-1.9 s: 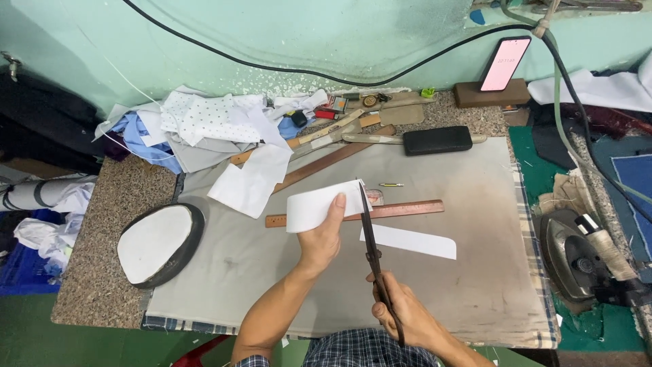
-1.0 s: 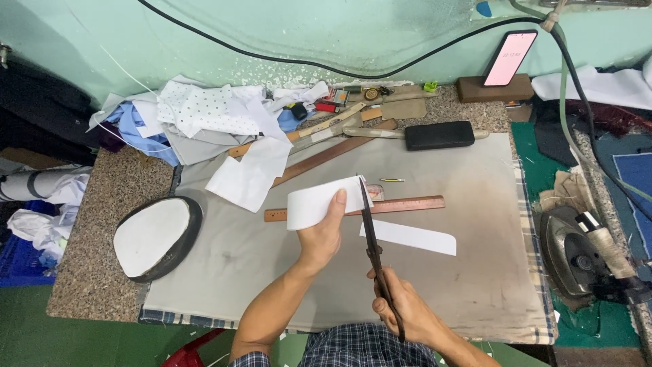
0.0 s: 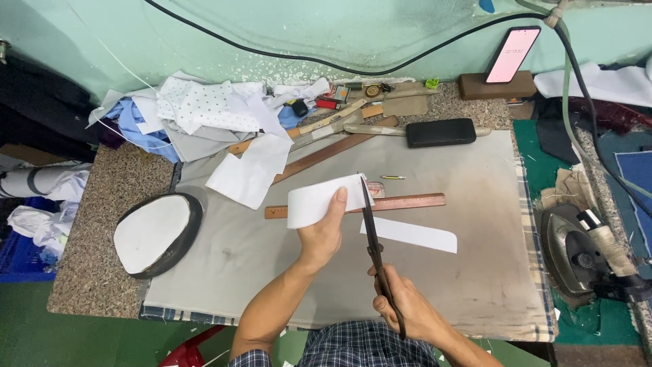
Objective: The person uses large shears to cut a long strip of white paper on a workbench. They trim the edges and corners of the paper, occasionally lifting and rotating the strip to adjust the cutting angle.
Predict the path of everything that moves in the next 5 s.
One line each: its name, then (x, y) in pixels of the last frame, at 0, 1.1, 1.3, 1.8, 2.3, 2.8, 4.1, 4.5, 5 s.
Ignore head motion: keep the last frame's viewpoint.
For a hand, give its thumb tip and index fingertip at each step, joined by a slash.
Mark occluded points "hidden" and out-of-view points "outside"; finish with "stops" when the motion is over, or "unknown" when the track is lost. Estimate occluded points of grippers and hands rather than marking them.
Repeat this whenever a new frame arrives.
long folded white paper strip: (325, 202) (324, 202) (324, 202) (324, 202) (323, 200) (323, 199) (332, 213) (335, 218) (333, 219)
left hand: (342, 192)/(340, 190) (340, 193)/(337, 190) (340, 193)/(338, 189) (340, 192)/(340, 190) (339, 191)/(336, 185) (339, 191)/(334, 185) (347, 206)/(342, 193) (351, 210)/(350, 198) (353, 212)/(352, 202)
right hand: (371, 294)/(366, 282) (371, 294)/(367, 284) (373, 293)/(367, 283) (372, 295)/(368, 283) (372, 293)/(366, 283) (374, 291)/(367, 283) (374, 295)/(362, 260) (372, 296)/(367, 272) (368, 292)/(368, 272)

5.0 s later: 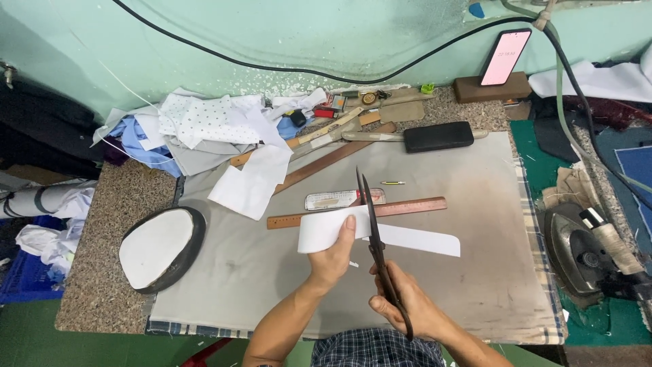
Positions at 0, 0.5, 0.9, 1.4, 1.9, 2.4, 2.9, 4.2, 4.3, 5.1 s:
long folded white paper strip: (332, 227) (333, 227) (334, 229) (332, 231) (332, 232) (331, 229) (328, 229) (324, 221) (325, 222) (324, 214)
left hand: (351, 220)/(350, 209) (351, 220)/(347, 207) (352, 220)/(353, 215) (352, 224)/(350, 217) (351, 225)/(348, 213) (352, 223)/(349, 213) (351, 223)/(351, 216) (350, 223)/(347, 227) (350, 223)/(346, 229) (351, 221)/(347, 222)
right hand: (369, 299)/(369, 279) (370, 303)/(362, 268) (361, 300)/(367, 274) (361, 295)/(370, 279) (364, 295)/(372, 281) (367, 294)/(374, 280) (369, 294)/(376, 281) (373, 292)/(381, 282) stops

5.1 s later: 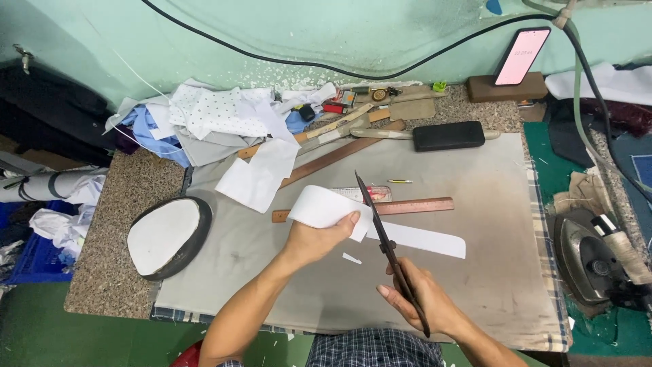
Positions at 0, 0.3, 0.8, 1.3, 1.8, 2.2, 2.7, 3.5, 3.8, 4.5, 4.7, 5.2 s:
large black shears: (388, 249) (388, 249) (390, 248) (392, 249) (392, 250) (391, 251) (392, 251) (390, 255) (390, 255) (428, 207) (445, 210) (433, 217)
long folded white paper strip: (330, 209) (329, 207) (331, 204) (334, 201) (335, 197) (334, 197) (334, 195) (333, 198) (335, 198) (386, 257) (396, 241) (384, 240)
left hand: (356, 217)/(352, 219) (356, 217)/(355, 214) (358, 217)/(355, 212) (358, 215)/(353, 213) (358, 214)/(350, 214) (357, 216)/(349, 214) (356, 215)/(349, 213) (352, 220)/(339, 217) (352, 220)/(339, 214) (388, 302)/(393, 292) (382, 296)/(378, 282) (392, 237)/(392, 237)
right hand: (380, 289)/(387, 279) (380, 288)/(388, 279) (383, 288)/(391, 279) (386, 287)/(393, 278) (387, 286)/(394, 280) (387, 287)/(394, 283) (388, 287)/(396, 285) (388, 290)/(397, 290) (388, 290)/(398, 291) (396, 254)/(410, 243) (403, 250)/(423, 245) (393, 254)/(412, 250)

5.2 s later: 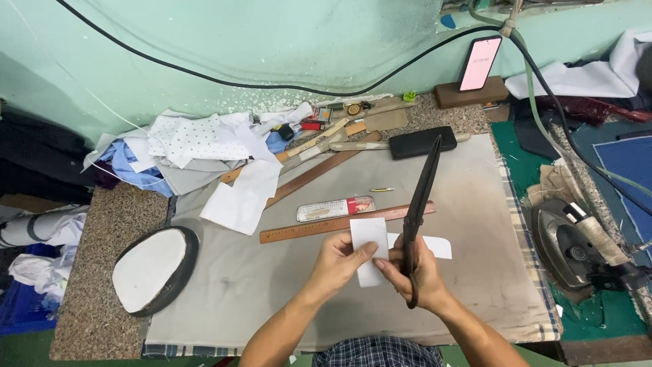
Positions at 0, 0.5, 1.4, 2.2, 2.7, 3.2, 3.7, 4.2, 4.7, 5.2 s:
large black shears: (413, 222) (428, 204) (378, 242) (367, 257) (367, 259) (368, 260) (370, 261) (371, 260) (370, 251) (370, 251)
long folded white paper strip: (369, 249) (368, 249) (350, 250) (341, 235) (340, 232) (341, 231) (341, 233) (343, 233) (348, 233) (349, 236)
left hand: (375, 246)/(377, 245) (377, 249)/(380, 241) (345, 217)/(350, 216) (331, 208)/(331, 217) (333, 212)/(330, 228) (334, 216)/(334, 223) (335, 216)/(333, 229) (336, 217)/(333, 232) (347, 221)/(333, 250) (348, 225)/(334, 253)
right hand: (379, 262)/(397, 256) (385, 253)/(410, 231) (376, 293)/(361, 250) (365, 301)/(379, 299) (365, 301)/(379, 300) (363, 299)/(371, 298) (367, 300)/(370, 291) (368, 300)/(373, 292) (364, 308)/(363, 285) (360, 306)/(364, 286)

